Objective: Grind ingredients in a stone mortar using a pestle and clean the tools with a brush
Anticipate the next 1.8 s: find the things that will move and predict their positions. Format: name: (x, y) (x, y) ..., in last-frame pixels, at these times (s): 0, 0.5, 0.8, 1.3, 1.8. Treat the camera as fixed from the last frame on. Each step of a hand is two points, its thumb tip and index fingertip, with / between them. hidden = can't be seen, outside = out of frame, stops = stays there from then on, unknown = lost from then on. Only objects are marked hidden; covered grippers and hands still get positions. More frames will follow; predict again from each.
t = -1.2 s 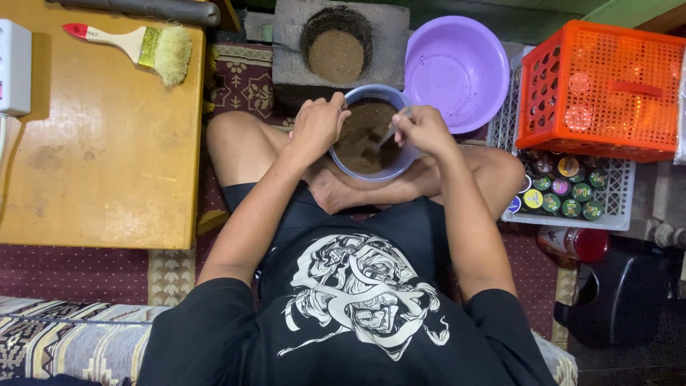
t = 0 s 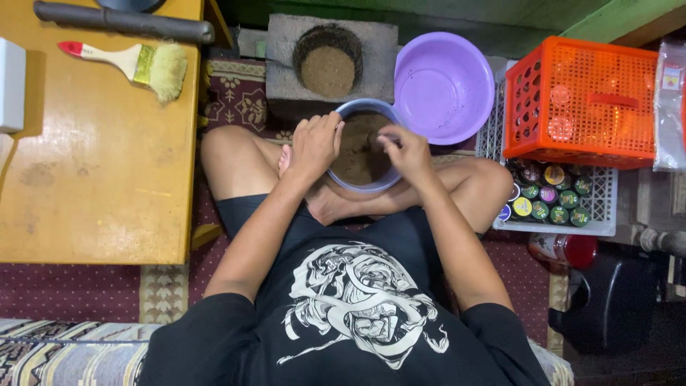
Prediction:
left hand: (343, 124)/(337, 125) (350, 139)/(348, 144) (346, 138)/(347, 133) (348, 135)/(347, 132) (352, 137)/(346, 138)
right hand: (381, 139)/(381, 130) (383, 149)/(386, 150) (389, 126)/(391, 119) (376, 145)/(373, 138) (389, 135)/(395, 134)

